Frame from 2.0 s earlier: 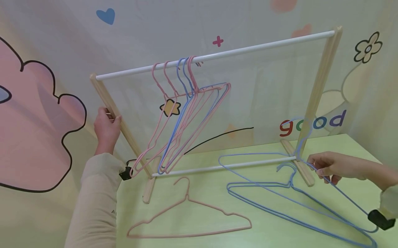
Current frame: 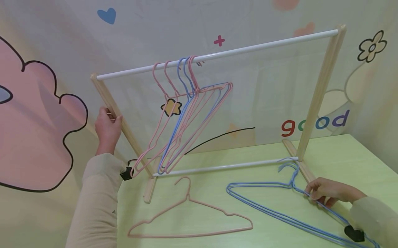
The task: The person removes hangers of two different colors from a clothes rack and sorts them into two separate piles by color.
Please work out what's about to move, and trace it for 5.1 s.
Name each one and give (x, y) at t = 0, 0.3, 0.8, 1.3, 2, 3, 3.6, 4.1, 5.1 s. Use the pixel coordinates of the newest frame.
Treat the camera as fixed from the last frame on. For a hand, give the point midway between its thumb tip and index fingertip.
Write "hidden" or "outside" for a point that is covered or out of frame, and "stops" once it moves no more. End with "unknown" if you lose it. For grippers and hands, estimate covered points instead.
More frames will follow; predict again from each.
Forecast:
blue wire hanger: (295, 203) (295, 204) (283, 208) stops
pink notched hanger: (198, 114) (198, 114) (198, 114) (198, 114) (198, 114) (198, 114) (199, 115) (203, 110) (253, 112)
right hand: (303, 193) (306, 192) (299, 182) (273, 160) (236, 137) (198, 116) (190, 115) (191, 109) (248, 122)

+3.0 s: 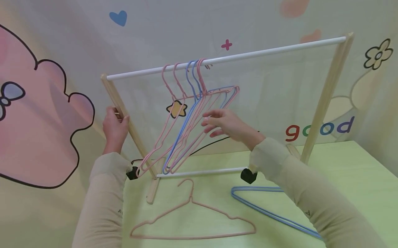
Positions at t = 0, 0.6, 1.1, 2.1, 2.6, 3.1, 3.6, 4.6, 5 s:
pink notched hanger: (205, 116) (205, 117) (209, 112) (259, 115) (289, 116) (309, 123) (308, 139) (262, 173) (241, 191)
right hand: (205, 118) (196, 117) (198, 111) (255, 125) (291, 129) (316, 132) (324, 143) (277, 170) (260, 179)

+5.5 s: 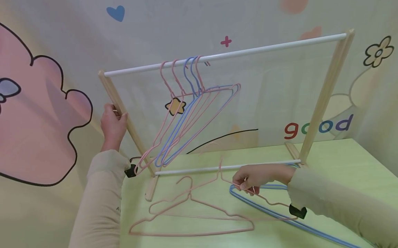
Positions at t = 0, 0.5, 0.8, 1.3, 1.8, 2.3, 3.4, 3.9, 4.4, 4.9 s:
pink notched hanger: (221, 200) (201, 208) (192, 213) (191, 215) stops
right hand: (241, 185) (223, 190) (213, 194) (208, 197) (206, 199) (209, 198) (197, 173) (194, 143) (193, 119) (191, 113)

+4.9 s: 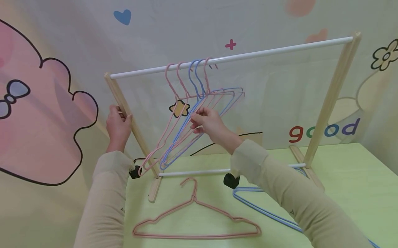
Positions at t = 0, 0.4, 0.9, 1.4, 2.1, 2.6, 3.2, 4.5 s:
pink notched hanger: (207, 116) (209, 109) (227, 113) (267, 125) (287, 127) (297, 138) (278, 170) (205, 211)
right hand: (195, 115) (196, 114) (217, 121) (261, 137) (295, 138) (314, 146) (297, 170) (227, 196)

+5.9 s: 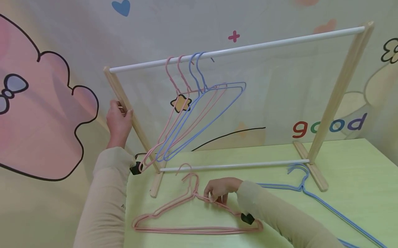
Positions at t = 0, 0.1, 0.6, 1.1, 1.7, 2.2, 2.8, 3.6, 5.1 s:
blue wire hanger: (206, 111) (206, 111) (206, 111) (206, 111) (206, 111) (206, 111) (209, 102) (243, 109) (293, 155)
right hand: (212, 196) (213, 195) (216, 192) (203, 164) (197, 131) (192, 112) (193, 106) (236, 118) (302, 160)

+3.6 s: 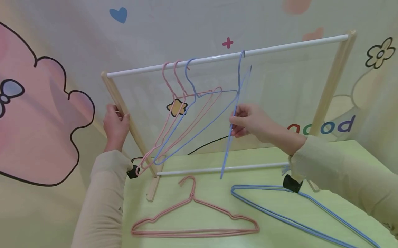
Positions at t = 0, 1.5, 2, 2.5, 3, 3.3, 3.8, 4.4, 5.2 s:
blue wire hanger: (238, 112) (286, 156) (292, 179) (296, 193) (297, 200) (298, 203) stops
right hand: (231, 121) (295, 161) (305, 177) (308, 189) (313, 196) (309, 195) (313, 196) (305, 190) (258, 152)

